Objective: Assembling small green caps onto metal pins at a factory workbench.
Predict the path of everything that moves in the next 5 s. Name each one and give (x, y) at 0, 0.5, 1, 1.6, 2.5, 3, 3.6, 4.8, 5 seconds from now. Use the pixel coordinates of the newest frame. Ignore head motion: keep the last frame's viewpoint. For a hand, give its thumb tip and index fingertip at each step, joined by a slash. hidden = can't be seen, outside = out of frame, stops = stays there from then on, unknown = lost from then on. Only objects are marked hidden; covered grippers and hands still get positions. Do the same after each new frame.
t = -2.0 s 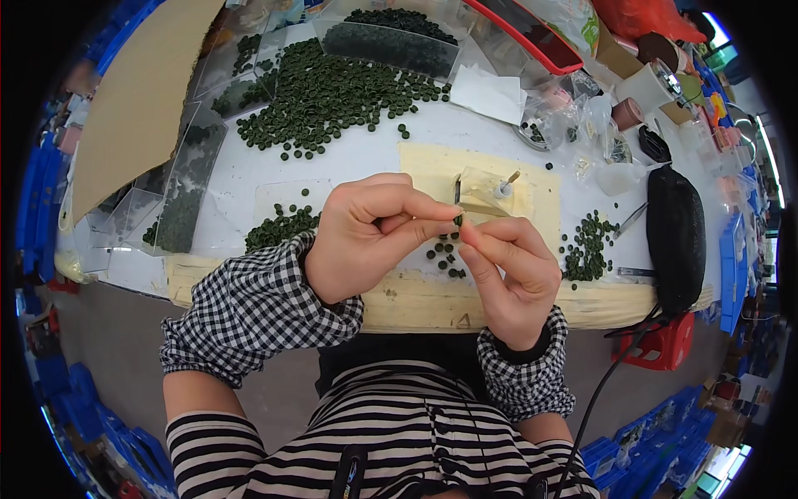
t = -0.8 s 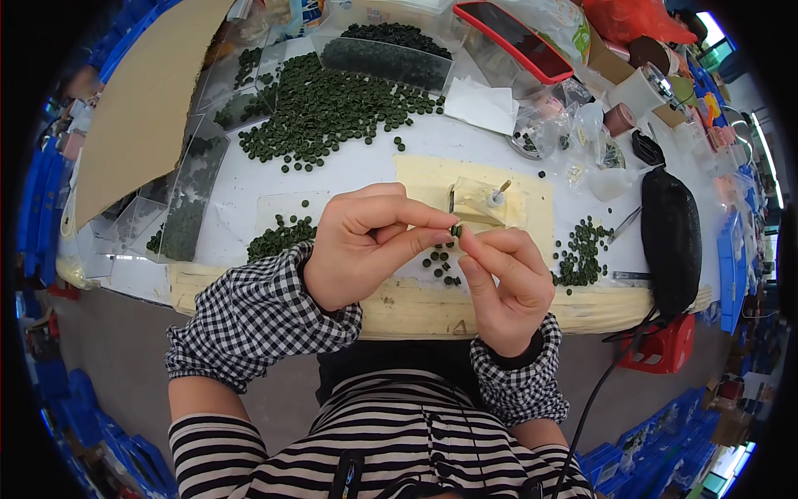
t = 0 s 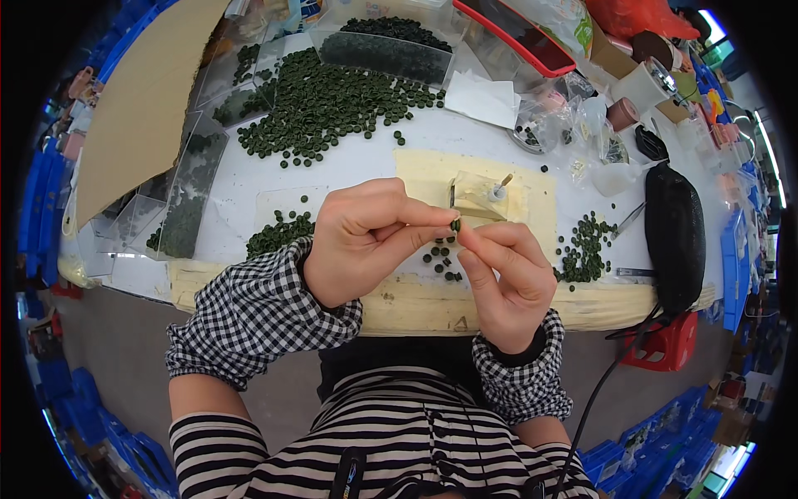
needle applicator with wooden handle: (505, 182) (505, 182) (505, 182) (505, 182) (505, 182) (507, 186) (503, 205) (529, 186) (508, 185)
small green round cap: hidden hidden hidden hidden hidden (425, 180) (450, 216) (447, 210) (440, 206)
left hand: (434, 233)/(449, 214) (436, 234)/(447, 215) (438, 235)/(448, 214) (433, 233)/(441, 218) (389, 154)/(414, 157) (417, 184)/(446, 171) (440, 217)/(458, 205) (431, 209)/(449, 201) (425, 203)/(442, 199)
right hand: (460, 256)/(461, 224) (460, 253)/(462, 223) (462, 252)/(464, 221) (486, 243)/(491, 214) (534, 195)/(546, 165) (528, 184)/(535, 179) (518, 196)/(519, 193) (543, 178)/(550, 186) (514, 183)/(525, 181)

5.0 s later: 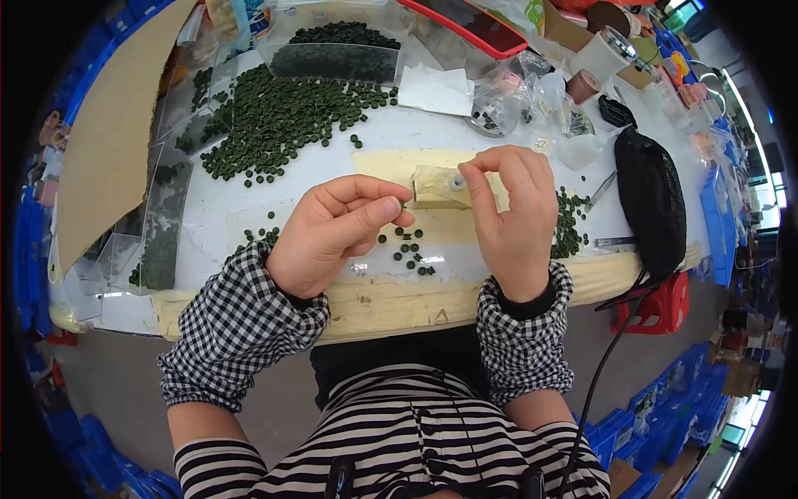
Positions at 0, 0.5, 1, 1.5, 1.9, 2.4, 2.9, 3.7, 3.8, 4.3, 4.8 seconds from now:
small green round cap: (401, 205) (400, 203) (403, 204) (410, 220) (412, 223) (413, 221) (413, 221) (413, 217) (412, 217) (410, 216) (410, 210)
small green disc piece: hidden hidden (507, 211) (422, 216) (420, 219) (419, 216) (418, 217) (415, 214) stops
left hand: (386, 204)/(403, 197) (385, 201)/(400, 192) (388, 208)/(404, 194) (394, 224)/(405, 215) (400, 232)/(407, 217) (403, 231)/(403, 216) (399, 236)/(403, 220) (398, 231)/(401, 214) (398, 231)/(400, 214) (400, 233)/(406, 211) (395, 228)/(405, 206)
right hand: (474, 170)/(485, 167) (551, 218)/(556, 214) (514, 221)/(519, 213) (432, 225)/(432, 214) (425, 227)/(424, 216) (426, 224)/(424, 214) (427, 223)/(431, 215) (424, 229)/(425, 213) (423, 232)/(421, 215) (425, 232)/(423, 211) (422, 239)/(419, 206)

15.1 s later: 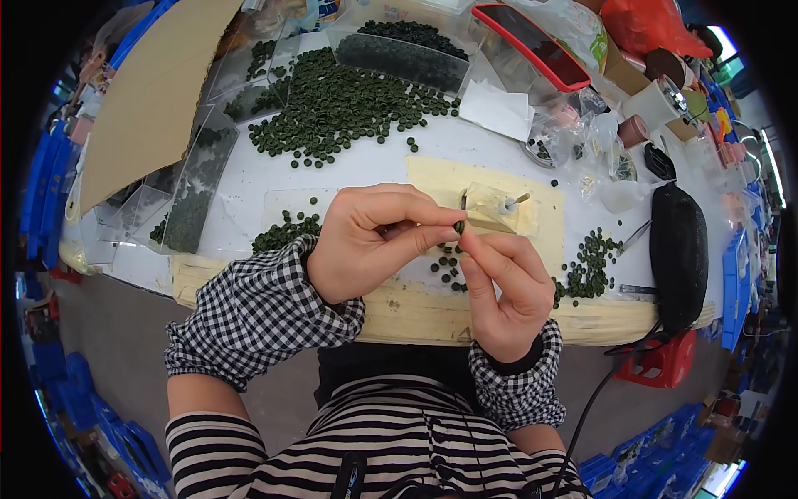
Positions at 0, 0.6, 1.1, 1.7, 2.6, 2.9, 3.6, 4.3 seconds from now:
needle applicator with wooden handle: (521, 198) (521, 198) (521, 198) (521, 198) (511, 213) (511, 220) (501, 225) (539, 206)
small green round cap: hidden hidden hidden hidden hidden (452, 211) (454, 230) (455, 229)
left hand: (439, 236)/(455, 218) (444, 233)/(456, 216) (426, 206)/(440, 193) (421, 180)/(446, 191) (433, 206)/(452, 202) (437, 207)/(461, 201) (442, 213)/(459, 240) (441, 218)/(458, 222)
right hand: (462, 259)/(466, 226) (474, 250)/(479, 218) (502, 248)/(504, 221) (534, 201)/(542, 187) (526, 216)/(530, 203) (526, 219)/(529, 206) (512, 222)/(507, 211) (552, 204)/(555, 199)

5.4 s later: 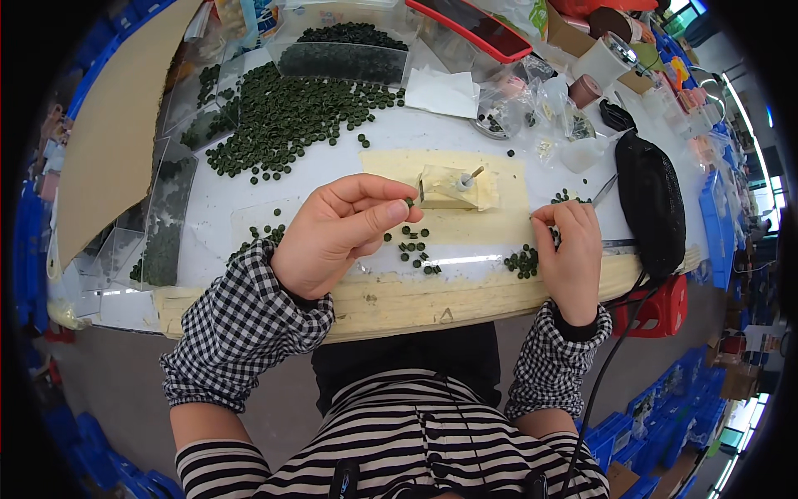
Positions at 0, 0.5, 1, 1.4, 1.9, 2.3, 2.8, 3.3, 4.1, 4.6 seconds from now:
small green round cap: (409, 203) (420, 220) (420, 218) (417, 214) (415, 205) stops
small green disc piece: hidden (431, 216) (424, 214) (420, 212) (417, 204) stops
left hand: (392, 208)/(407, 195) (412, 229)/(417, 213) (407, 227)/(413, 214) (404, 222)/(412, 207) (403, 216)/(413, 196) (399, 216)/(409, 199) (400, 219)/(402, 200) (399, 218)/(403, 196) (394, 220)/(406, 204) (397, 219)/(407, 203)
right hand: (541, 223)/(545, 217) (439, 225)/(443, 218) (430, 224)/(437, 216) (429, 226)/(432, 211) (426, 233)/(424, 200) (421, 239)/(416, 203) (428, 237)/(425, 198) (426, 238)/(424, 199) (427, 239)/(420, 204) (428, 240)/(421, 205)

